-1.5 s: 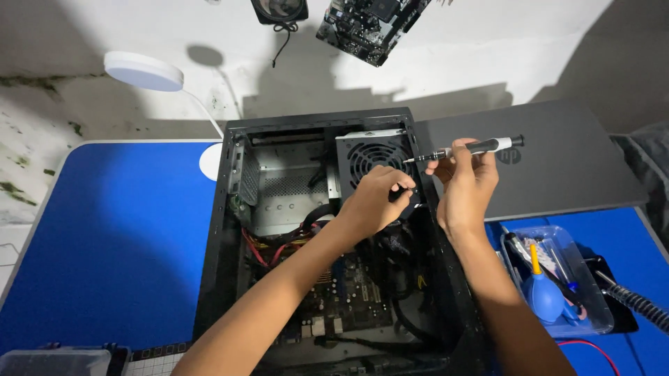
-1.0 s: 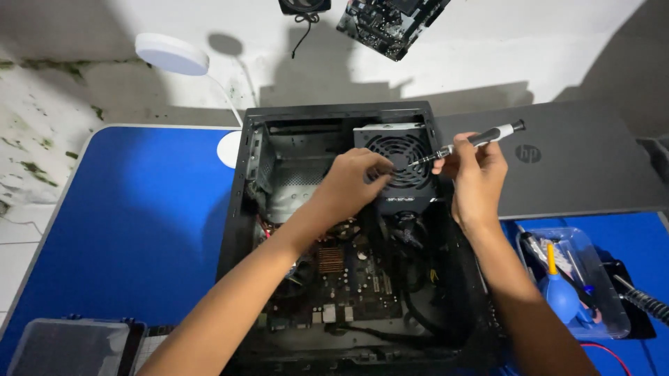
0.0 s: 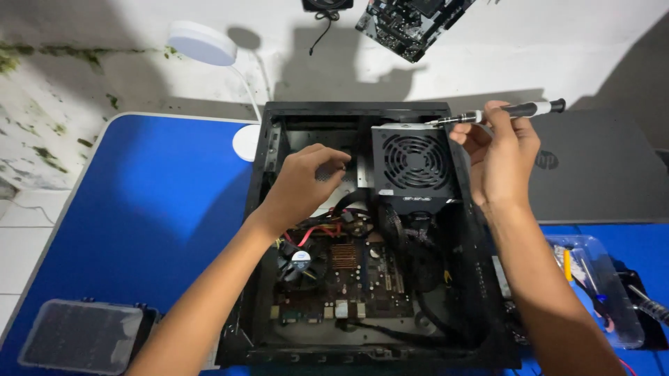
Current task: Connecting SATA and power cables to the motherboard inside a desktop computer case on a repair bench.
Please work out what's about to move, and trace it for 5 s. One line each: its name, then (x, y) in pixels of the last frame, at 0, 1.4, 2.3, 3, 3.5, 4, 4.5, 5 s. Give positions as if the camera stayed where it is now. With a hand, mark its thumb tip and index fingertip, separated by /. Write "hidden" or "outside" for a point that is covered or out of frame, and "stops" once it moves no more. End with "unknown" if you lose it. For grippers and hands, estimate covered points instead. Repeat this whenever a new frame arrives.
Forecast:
black and white precision screwdriver: (500, 113) (501, 111) (527, 121) (524, 131) (510, 151) (515, 160) stops
left hand: (343, 174)/(351, 160) (327, 196)/(334, 182) (392, 177)/(392, 173) (377, 169)/(382, 163) (410, 172)/(416, 165) (440, 176)/(443, 164) (444, 179)/(449, 166) (446, 179)/(450, 167)
right hand: (490, 107)/(488, 110) (487, 104)/(486, 111) (517, 113)/(517, 119) (516, 123)/(514, 128) (496, 148)/(493, 145) (491, 156)/(493, 152) (492, 160)/(497, 157) (493, 163)/(497, 161)

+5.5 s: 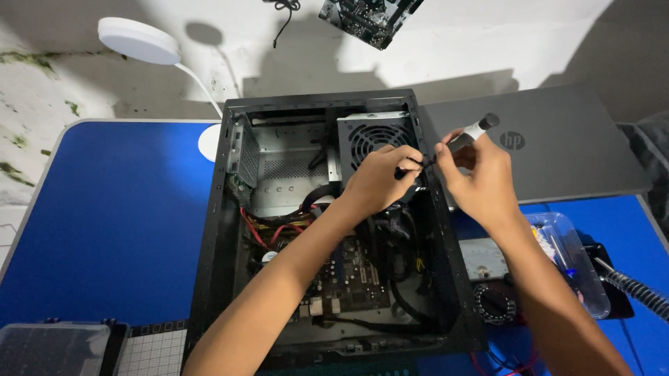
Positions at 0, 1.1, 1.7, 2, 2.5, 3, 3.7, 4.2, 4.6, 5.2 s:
black and white precision screwdriver: (462, 140) (466, 132) (473, 137) (461, 150) (417, 180) (420, 183) (422, 179) (419, 176) (426, 171) (417, 179)
left hand: (414, 168)/(415, 167) (415, 172)/(423, 169) (414, 168)/(419, 157) (390, 186)/(393, 182) (359, 217)/(364, 205) (356, 211)/(365, 199) (359, 208)/(366, 198) (356, 207)/(363, 196) (355, 209)/(363, 208) (314, 275)/(307, 268)
right hand: (441, 146)/(445, 144) (444, 141)/(448, 143) (451, 140)/(451, 138) (420, 156)/(423, 152) (392, 184)/(384, 183) (396, 188)/(394, 184) (398, 177)/(396, 178) (398, 173)/(391, 180) (408, 168)/(399, 173) (395, 182)/(387, 186)

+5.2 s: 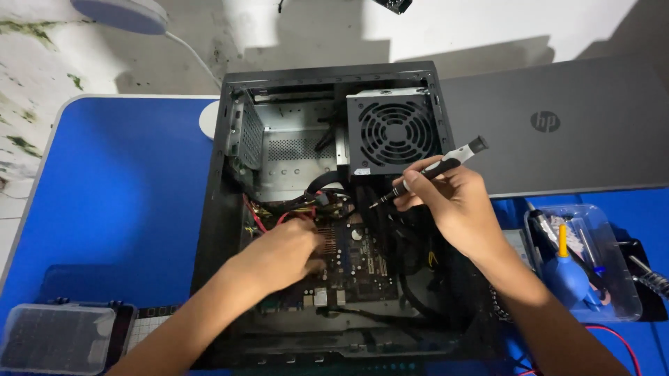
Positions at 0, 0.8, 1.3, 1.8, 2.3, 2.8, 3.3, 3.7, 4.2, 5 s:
black and white precision screwdriver: (433, 171) (435, 169) (435, 172) (431, 174) (431, 172) (429, 176) (429, 176) (430, 176) (423, 179) (326, 247)
brown motherboard with CPU cooler: (327, 254) (327, 254) (327, 254) (328, 253) (329, 261) (324, 257) (324, 258) (324, 258) (324, 257) (312, 257)
left hand: (317, 266)/(310, 258) (299, 262)/(299, 275) (321, 248)/(317, 250) (318, 241)/(317, 238) (319, 254)/(319, 246) (313, 257)/(312, 241) (316, 258)/(311, 241) (315, 254)/(308, 243) (317, 256)/(309, 241) (299, 252)/(280, 228)
right hand: (408, 174)/(398, 177) (410, 172)/(401, 179) (412, 175)/(401, 177) (407, 180)/(397, 181) (403, 181)/(397, 180) (407, 179)/(399, 180) (404, 179)/(397, 180) (401, 181)/(394, 180) (398, 184)/(395, 205) (340, 261)/(335, 248)

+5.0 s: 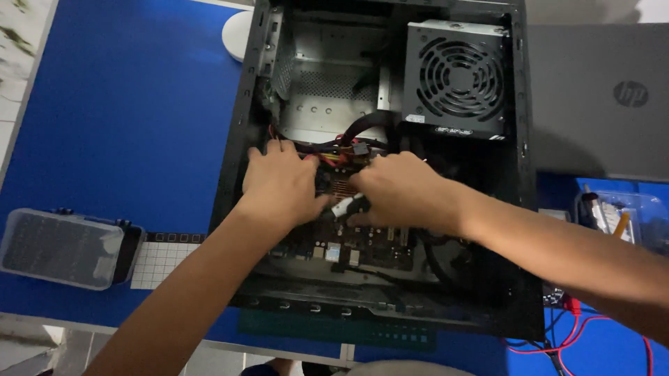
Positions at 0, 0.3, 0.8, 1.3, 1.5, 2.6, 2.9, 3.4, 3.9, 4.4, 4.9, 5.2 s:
left hand: (326, 199)/(306, 170) (327, 222)/(302, 173) (323, 216)/(298, 174) (321, 208)/(297, 175) (320, 208)/(297, 175) (330, 214)/(277, 175) (331, 211)/(279, 174) (335, 214)/(282, 174) (338, 213)/(277, 176) (331, 199)/(280, 167) (330, 201)/(276, 168) (327, 202)/(272, 167)
right hand: (372, 214)/(367, 199) (364, 204)/(363, 198) (355, 207)/(356, 199) (350, 214)/(358, 194) (354, 215)/(359, 193) (354, 214)/(359, 195) (356, 212)/(359, 194) (357, 213)/(359, 196) (355, 215)/(361, 197) (363, 201)/(366, 189) (357, 208)/(361, 194) (356, 208)/(360, 198)

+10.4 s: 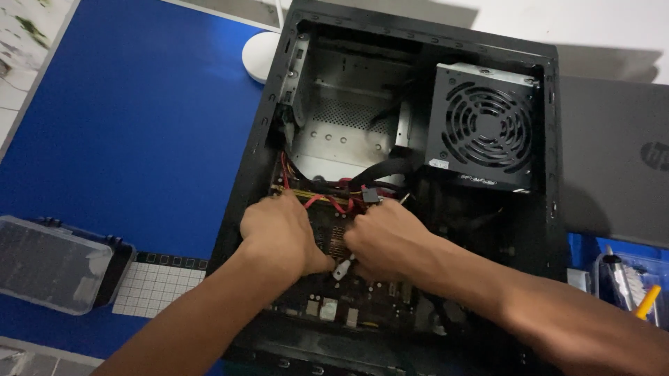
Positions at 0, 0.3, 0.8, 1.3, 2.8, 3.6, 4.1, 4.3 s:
black and white precision screwdriver: (358, 251) (359, 251) (360, 248) (363, 246) (362, 243) (363, 240) (425, 167) (454, 151)
left hand: (321, 244)/(281, 212) (324, 267)/(286, 221) (332, 264)/(287, 220) (332, 262)/(286, 218) (327, 259)/(285, 231) (331, 236)/(288, 207) (344, 184)/(338, 204) (338, 186)/(348, 191)
right hand: (365, 263)/(374, 249) (364, 266)/(371, 249) (370, 255)/(374, 247) (363, 265)/(371, 244) (355, 268)/(373, 241) (354, 263)/(369, 239) (391, 184)/(392, 200) (424, 151)/(407, 177)

